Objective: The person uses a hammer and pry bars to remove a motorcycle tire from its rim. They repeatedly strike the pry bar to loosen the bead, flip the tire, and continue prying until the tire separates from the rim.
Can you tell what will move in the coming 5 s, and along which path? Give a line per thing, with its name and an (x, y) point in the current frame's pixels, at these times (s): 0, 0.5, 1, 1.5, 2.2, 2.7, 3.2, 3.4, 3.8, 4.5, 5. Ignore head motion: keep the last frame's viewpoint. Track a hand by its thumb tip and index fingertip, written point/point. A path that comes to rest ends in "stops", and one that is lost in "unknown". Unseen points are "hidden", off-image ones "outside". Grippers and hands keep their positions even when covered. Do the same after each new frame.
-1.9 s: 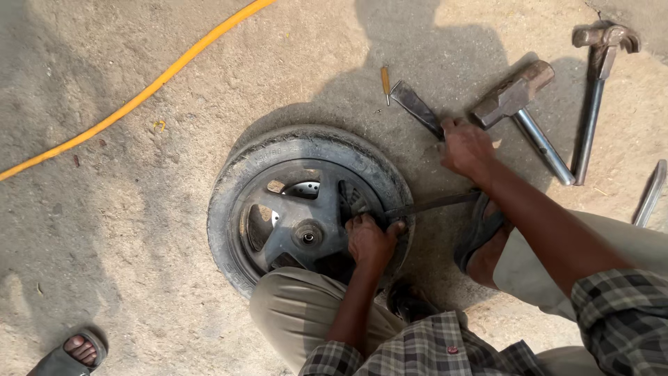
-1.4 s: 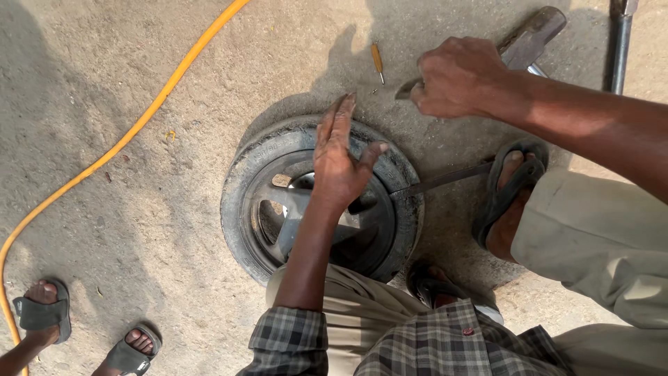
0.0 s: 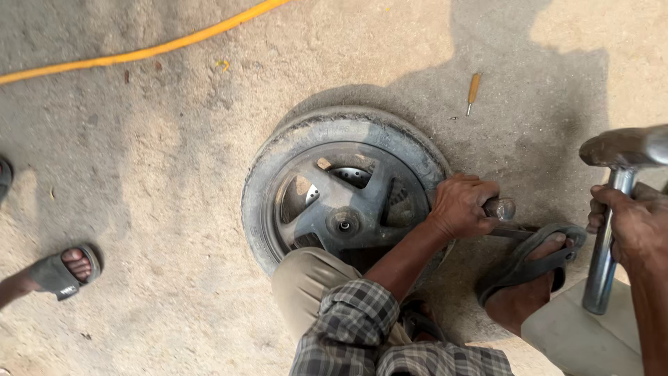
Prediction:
motorcycle wheel with tire: (348, 209) (348, 209) (348, 209) (348, 209) (348, 209) (348, 209) (352, 191) (342, 176) (355, 168) (369, 196) (352, 179)
sledgehammer: (621, 178) (583, 247) outside (594, 275) (571, 215) (602, 142) (584, 149) stops
short steel chisel: (493, 209) (491, 200) (482, 197) (477, 216) (486, 164) (536, 223) (539, 191) stops
long flat pry bar: (514, 231) (514, 231) (514, 231) (514, 231) (514, 231) (514, 231) (485, 229) (485, 211) (504, 144) (452, 123) (446, 82)
left hand: (492, 208)/(490, 193) (494, 213)/(490, 196) (485, 205)/(481, 192) (478, 208)/(480, 191) (520, 175)/(497, 174) (521, 244)/(509, 220) (275, 225)/(246, 224) (279, 222)/(250, 219) (289, 207)/(261, 206) (305, 150)/(275, 128) (307, 142)/(283, 129)
right hand: (601, 188)/(601, 194) (594, 265)/(556, 271) (650, 261)/(584, 272) (613, 267)/(560, 282) (554, 209)/(547, 225) (596, 172)/(616, 158) (479, 229)/(484, 196) (487, 208)/(488, 192) (497, 144)/(504, 115) (471, 114)/(485, 97) (488, 107)/(511, 97)

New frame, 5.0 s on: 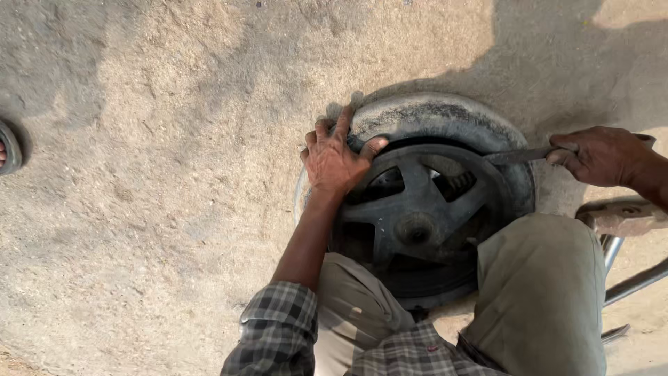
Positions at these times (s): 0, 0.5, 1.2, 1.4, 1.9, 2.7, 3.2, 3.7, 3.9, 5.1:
motorcycle wheel with tire: (415, 209) (417, 257) (411, 342) (409, 294) (394, 234) (391, 243) (380, 225) (380, 236) (370, 230) (368, 233)
long flat pry bar: (548, 153) (610, 205) outside outside (412, 346) (452, 360) (446, 343) (450, 360) outside (510, 353)
left hand: (393, 159)/(353, 122) (325, 192)/(296, 163) (262, 341)/(242, 315) (303, 277)/(284, 265) (304, 263)/(287, 260) (294, 264)/(283, 257) (291, 254)/(283, 252) (286, 255)/(279, 253) (281, 257)/(276, 254) (273, 249)/(268, 251)
right hand: (545, 178)/(559, 173) (605, 175)/(615, 183) outside/(468, 354) outside (430, 306)/(424, 283) (459, 301)/(469, 288) (459, 297)/(477, 298) (459, 305)/(471, 290) (490, 306)/(507, 299) (490, 287)/(510, 276)

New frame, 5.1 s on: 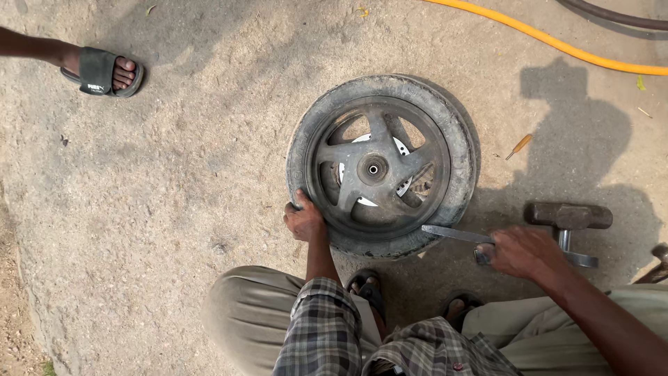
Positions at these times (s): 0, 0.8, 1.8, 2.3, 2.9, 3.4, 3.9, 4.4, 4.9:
motorcycle wheel with tire: (380, 166) (396, 159) (336, 52) (332, 45) (327, 36) (353, 77) (377, 174) (370, 184) (374, 182)
long flat pry bar: (491, 241) (529, 193) stops
checkered rag: hidden hidden (398, 158) (398, 158) (398, 158) (457, 132) (513, 96) stops
left hand: (296, 189)/(287, 204) (403, 176)/(380, 166) (342, 101)/(296, 38) (278, 45)/(257, 30) (295, 87)/(224, 19) (358, 133)/(293, 61) (362, 262)/(379, 222) (371, 264)/(377, 235) (428, 241)/(398, 218)
right hand: (481, 247)/(501, 249) (486, 201)/(491, 219) (361, 49)/(393, 5) unknown

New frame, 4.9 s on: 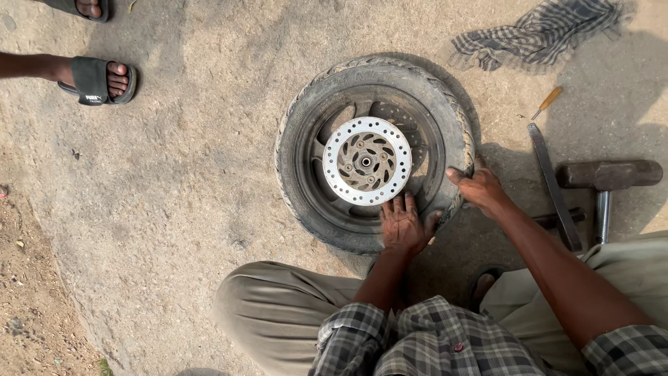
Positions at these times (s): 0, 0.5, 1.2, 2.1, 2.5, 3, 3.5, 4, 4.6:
motorcycle wheel with tire: (374, 157) (363, 162) stops
long flat pry bar: (554, 188) (554, 188) (544, 201) (497, 245) (493, 231) (506, 222) (497, 231) (480, 231) (478, 219)
right hand: (446, 171)/(475, 167) (446, 177)/(478, 152) (542, 222)/(559, 215) (520, 280)/(513, 249) (521, 269)/(509, 236) (527, 253)/(514, 221) (509, 246)/(516, 216) (490, 239)/(523, 224) (481, 234)/(517, 219)

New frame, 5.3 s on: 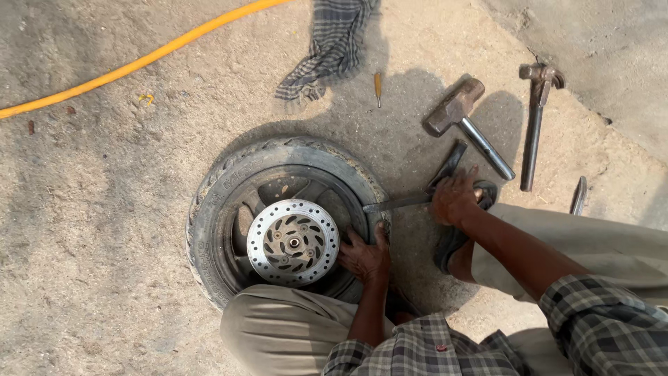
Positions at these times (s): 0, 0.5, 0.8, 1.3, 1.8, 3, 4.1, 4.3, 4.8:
sledgehammer: (463, 121) (463, 121) (463, 121) (484, 106) (487, 100) (586, 241) (467, 148) (477, 130) (495, 98)
short steel chisel: (448, 166) (462, 167) (454, 151) (369, 142) (388, 169) (387, 163) (388, 167) (401, 158) (345, 88)
left hand: (381, 224)/(347, 227) (405, 236)/(372, 228) (394, 178)/(377, 142) (387, 154)/(380, 152) (409, 164)/(390, 168) (401, 165)/(389, 162) (397, 155)/(384, 165) (407, 160)/(399, 158) (354, 70)/(353, 78)
right hand: (436, 207)/(447, 185) (459, 154)/(489, 150) (448, 151)/(458, 132) (479, 98)/(507, 79) (486, 116)/(501, 106) (529, 149)/(496, 177) (454, 151)/(460, 160) (466, 144)/(471, 147) (503, 126)/(516, 119)

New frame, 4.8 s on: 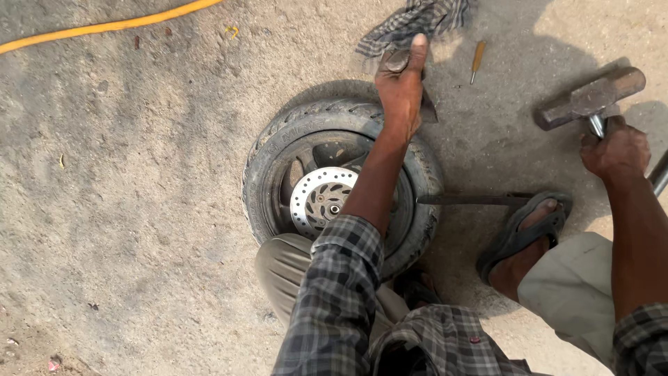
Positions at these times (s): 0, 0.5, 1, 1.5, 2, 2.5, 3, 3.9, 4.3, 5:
motorcycle wheel with tire: (340, 194) (340, 194) (360, 199) (372, 212) (352, 189) (350, 196) (345, 193) (359, 164) (352, 158) (350, 173)
sledgehammer: (594, 113) (574, 143) (574, 143) (574, 143) (574, 143) (574, 143) (574, 143) hidden hidden hidden
short steel chisel: (407, 78) (440, 114) stops
long flat pry bar: (480, 200) (480, 200) (480, 200) (480, 200) (480, 200) (480, 200) (491, 209) (449, 205) (440, 196) (433, 202)
left hand: (423, 60)/(420, 68) (315, 152)/(308, 146) (271, 177)/(249, 165) (263, 185)/(245, 172) (250, 209)/(232, 200) (257, 211)/(236, 206) (249, 202)/(231, 199) (319, 270)/(314, 279) (310, 275)/(303, 284) (307, 265)/(304, 275)
right hand: (593, 148)/(614, 144) (418, 178)/(437, 153) (327, 136)/(339, 102) (338, 136)/(343, 99) (262, 168)/(259, 131) (324, 146)/(327, 106) (426, 217)/(448, 158) (426, 233)/(442, 159) (419, 221)/(430, 154) (410, 224)/(424, 154)

